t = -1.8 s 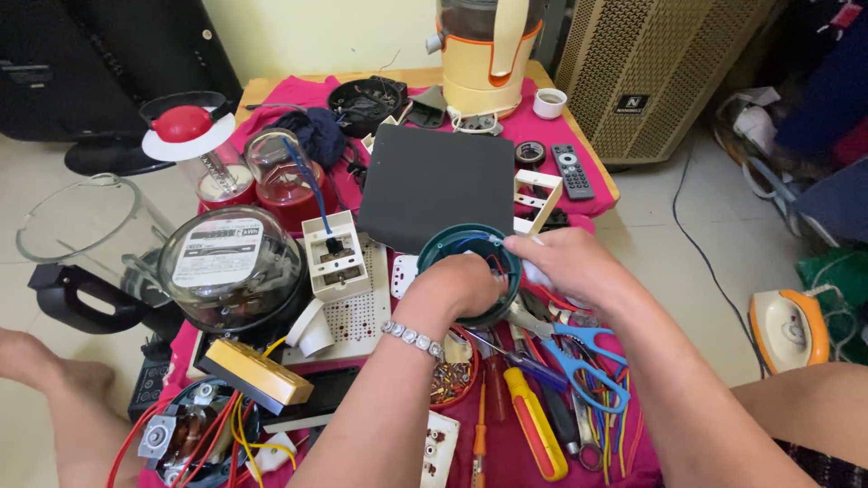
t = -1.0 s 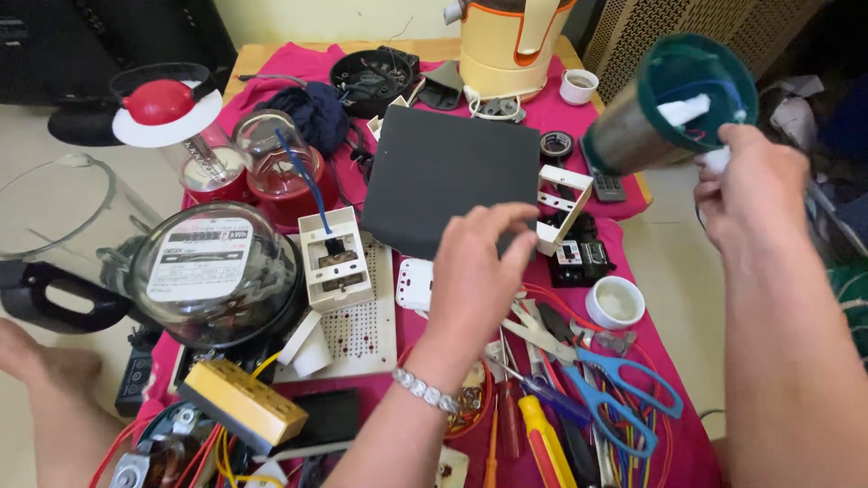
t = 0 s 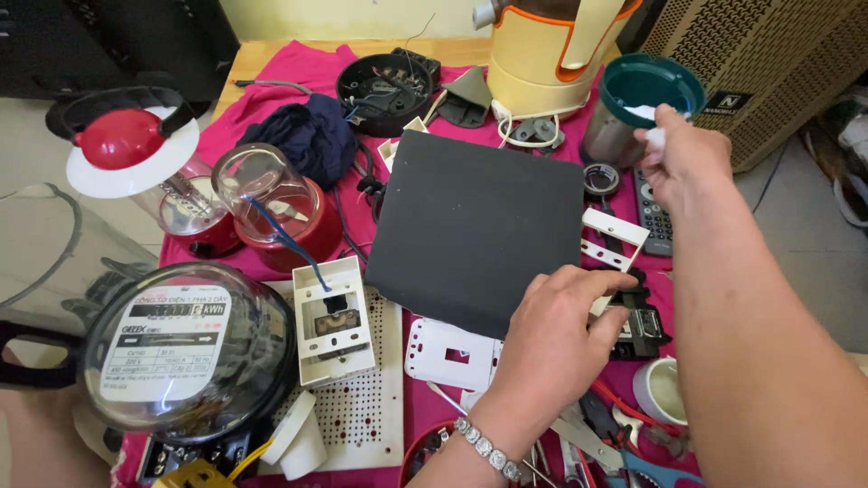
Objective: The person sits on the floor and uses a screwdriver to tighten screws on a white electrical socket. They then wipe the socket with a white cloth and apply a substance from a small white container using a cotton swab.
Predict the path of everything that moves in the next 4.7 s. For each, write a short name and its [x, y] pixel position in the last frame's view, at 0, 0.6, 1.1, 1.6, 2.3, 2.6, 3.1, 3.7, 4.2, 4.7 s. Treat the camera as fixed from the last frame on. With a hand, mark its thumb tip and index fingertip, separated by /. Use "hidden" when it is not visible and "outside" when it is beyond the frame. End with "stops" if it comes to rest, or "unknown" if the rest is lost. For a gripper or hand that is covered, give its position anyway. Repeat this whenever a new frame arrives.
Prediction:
steel tumbler with green rim: [637, 113] [629, 82] stops
small white wad of cloth: [655, 140] [654, 220] [643, 258] [646, 244] [653, 234] [646, 237] [650, 232] [648, 236] [653, 240] [662, 241]
left hand: [617, 318]/[628, 286] [506, 279]/[508, 251] [503, 280]/[505, 250] [497, 282]/[500, 256] [496, 332]/[501, 302] [497, 338]/[498, 310] [489, 345]/[493, 316] [486, 356]/[483, 333] stops
right hand: [668, 109]/[659, 120] [676, 222]/[661, 205] [658, 257]/[642, 236] [656, 231]/[659, 229] [645, 246]/[659, 233] [649, 243]/[652, 235] [654, 230]/[657, 208] [651, 238]/[651, 231] [656, 235]/[659, 238] [664, 234]/[664, 237]

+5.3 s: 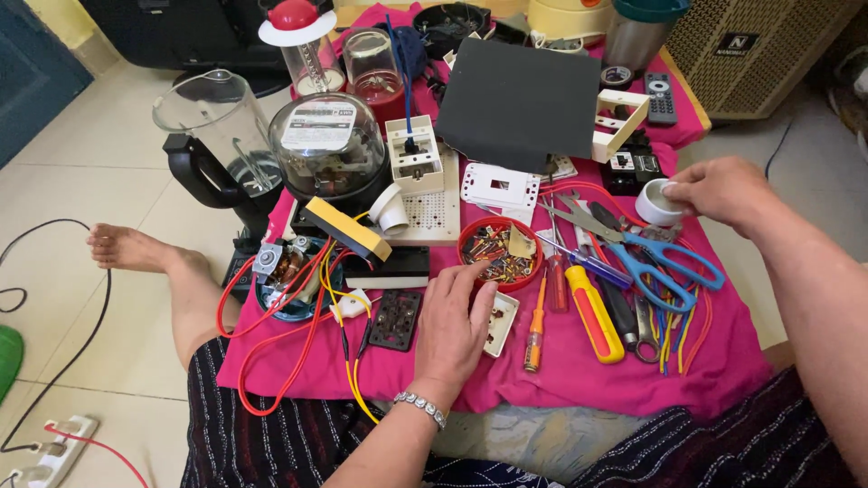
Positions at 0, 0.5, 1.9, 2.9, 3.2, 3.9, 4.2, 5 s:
small white wad of cloth: [674, 182] [673, 178] hidden hidden hidden [672, 186] [671, 183] [536, 299]
left hand: [492, 287]/[485, 265] [492, 287]/[485, 262] [493, 287]/[485, 264] [492, 286]/[485, 264] [492, 287]/[485, 265] [489, 287]/[484, 264] [487, 286]/[484, 265] [470, 311]/[465, 304]
right hand: [671, 195]/[676, 195] [676, 180]/[671, 183] [668, 185]/[672, 183] [663, 180]/[672, 181] [669, 174]/[668, 181] [667, 173]/[673, 177] [674, 174]/[678, 180] [543, 309]/[543, 280]

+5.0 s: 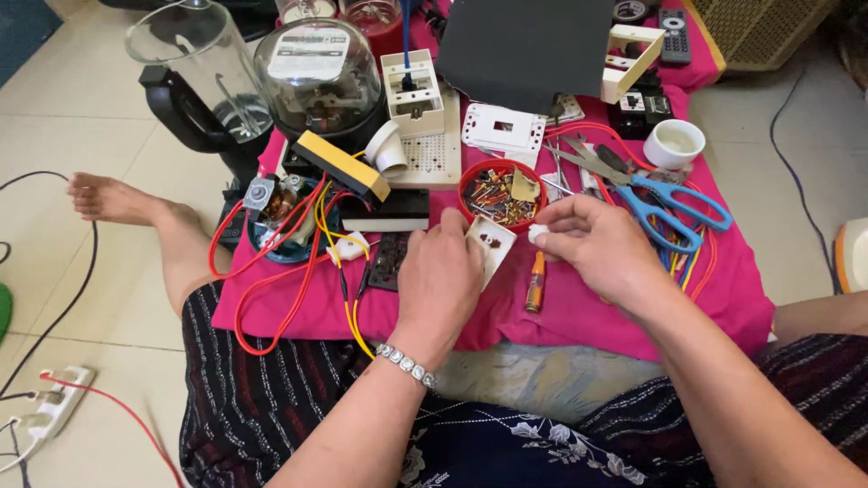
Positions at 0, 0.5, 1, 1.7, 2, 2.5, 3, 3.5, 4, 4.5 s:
small white wad of cloth: [537, 235] [547, 236] [527, 213] [506, 227] [488, 242] [492, 240] [547, 220] [494, 234] [517, 234] [532, 230]
white electrical socket: [490, 248] [504, 249] [509, 236] [501, 248] [495, 253] [495, 255] [504, 252] [494, 248] [500, 250] [504, 250]
left hand: [469, 246]/[464, 240] [502, 277]/[481, 216] [507, 264]/[502, 215] [505, 272]/[501, 234] [499, 270]/[498, 236] [499, 268]/[501, 235] [504, 258]/[502, 237] [491, 256]/[495, 239] [486, 262]/[492, 238] [494, 255]/[490, 237]
right hand: [544, 244]/[545, 215] [544, 244]/[548, 231] [530, 222]/[532, 210] [511, 236]/[511, 230] [493, 248]/[493, 246] [498, 248]/[496, 242] [554, 224]/[547, 209] [504, 235]/[498, 223] [523, 238]/[516, 228] [537, 232]/[532, 224]

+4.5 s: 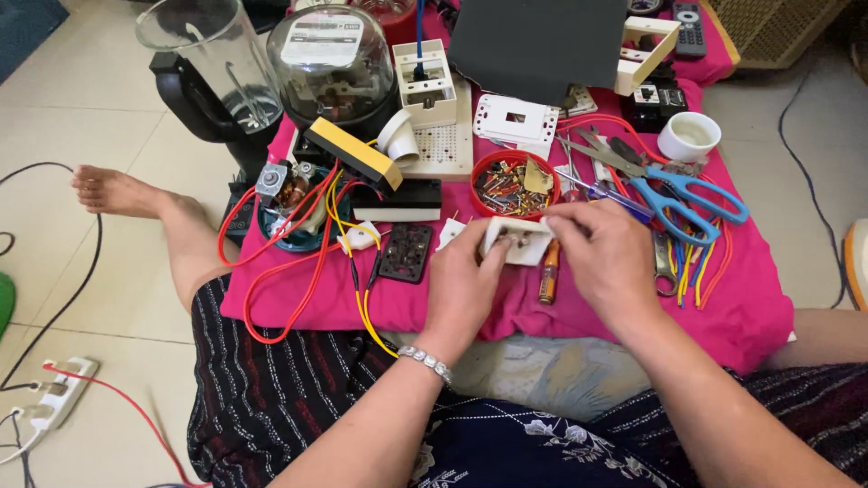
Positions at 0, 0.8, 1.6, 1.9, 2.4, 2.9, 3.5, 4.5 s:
small white wad of cloth: [547, 222] hidden hidden [551, 219] [557, 215] [578, 196] hidden [536, 221]
white electrical socket: [519, 241] [540, 233] [530, 225] [535, 224] [538, 222] [539, 224] [544, 226] [526, 217]
left hand: [509, 247]/[505, 228] [552, 264]/[540, 205] [552, 251]/[524, 196] [554, 248]/[522, 205] [565, 248]/[529, 204] [545, 251]/[519, 203] [553, 266]/[543, 200] [533, 249]/[518, 189]
right hand: [552, 224]/[546, 216] [559, 220]/[564, 212] [557, 238]/[562, 239] [555, 223]/[564, 217] [557, 217]/[566, 213] [588, 190]/[587, 181] [548, 231]/[556, 221] [534, 232]/[529, 227]

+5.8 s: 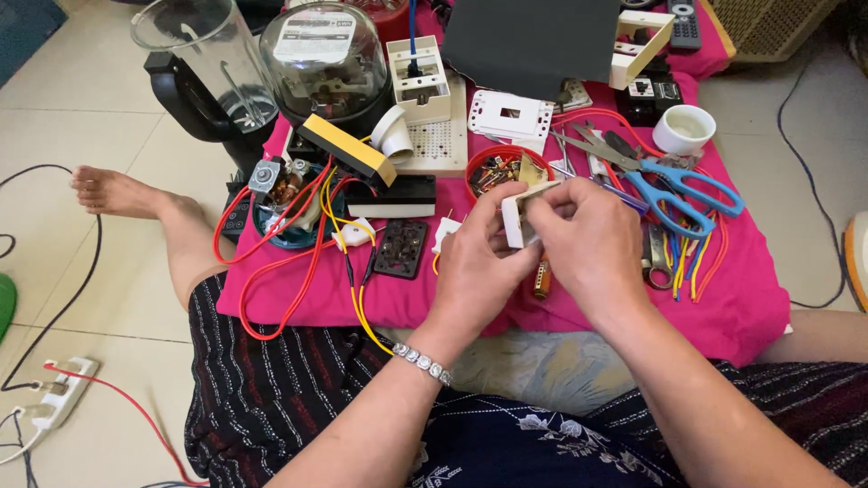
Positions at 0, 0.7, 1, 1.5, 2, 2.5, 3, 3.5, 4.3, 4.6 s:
small white wad of cloth: hidden hidden [533, 209] [551, 185] [535, 211] [538, 194] [562, 192] [559, 185] [553, 172] [540, 189]
white electrical socket: [526, 214] [529, 213] [519, 215] [529, 208] [528, 216] [527, 210] [525, 204] [533, 202] [522, 192] [528, 200]
left hand: [539, 245]/[521, 182] [539, 250]/[524, 186] [544, 243]/[523, 180] [542, 238]/[513, 180] [544, 249]/[521, 184] [545, 241]/[524, 176] [540, 234]/[510, 173] [549, 237]/[526, 171] [542, 219]/[505, 165] [554, 229]/[525, 166]
right hand: [536, 211]/[540, 210] [547, 208]/[548, 210] [543, 208]/[529, 199] [562, 195]/[563, 187] [544, 214]/[538, 208] [548, 203]/[541, 196] [575, 202]/[571, 196] [554, 204]/[550, 198] [559, 186]/[561, 181] [552, 191]/[544, 188]

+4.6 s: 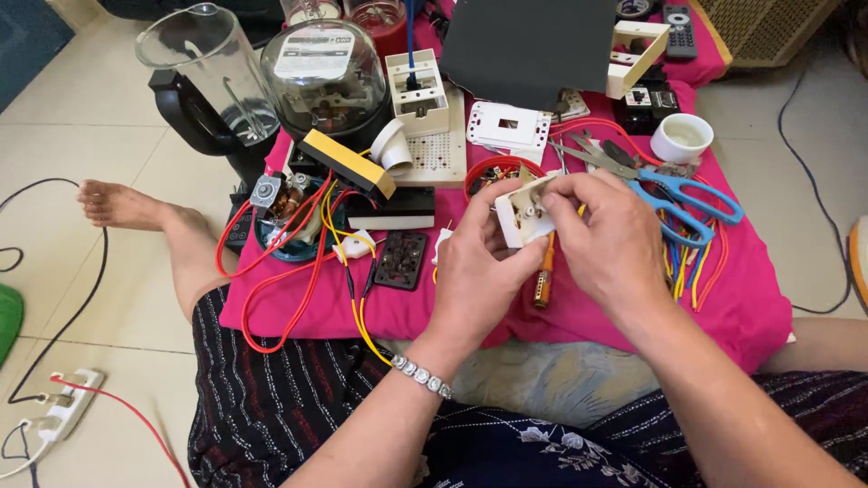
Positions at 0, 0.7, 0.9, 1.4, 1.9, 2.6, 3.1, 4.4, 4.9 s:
white electrical socket: [526, 211] [529, 210] [531, 217] [530, 218] [509, 239] [511, 239] [517, 236] [515, 248] [538, 222]
left hand: [553, 240]/[523, 177] [546, 241]/[522, 175] [547, 245]/[527, 184] [546, 249]/[522, 186] [538, 268]/[523, 209] [542, 268]/[526, 219] [541, 265]/[524, 209] [512, 287]/[520, 222] [524, 262]/[528, 196]
right hand: [551, 202]/[543, 199] [547, 210]/[544, 197] [553, 205]/[550, 199] [560, 202]/[560, 200] [521, 235]/[514, 233] [528, 235]/[523, 234] [530, 231]/[523, 227] [533, 275]/[528, 281] [528, 236]/[517, 237]

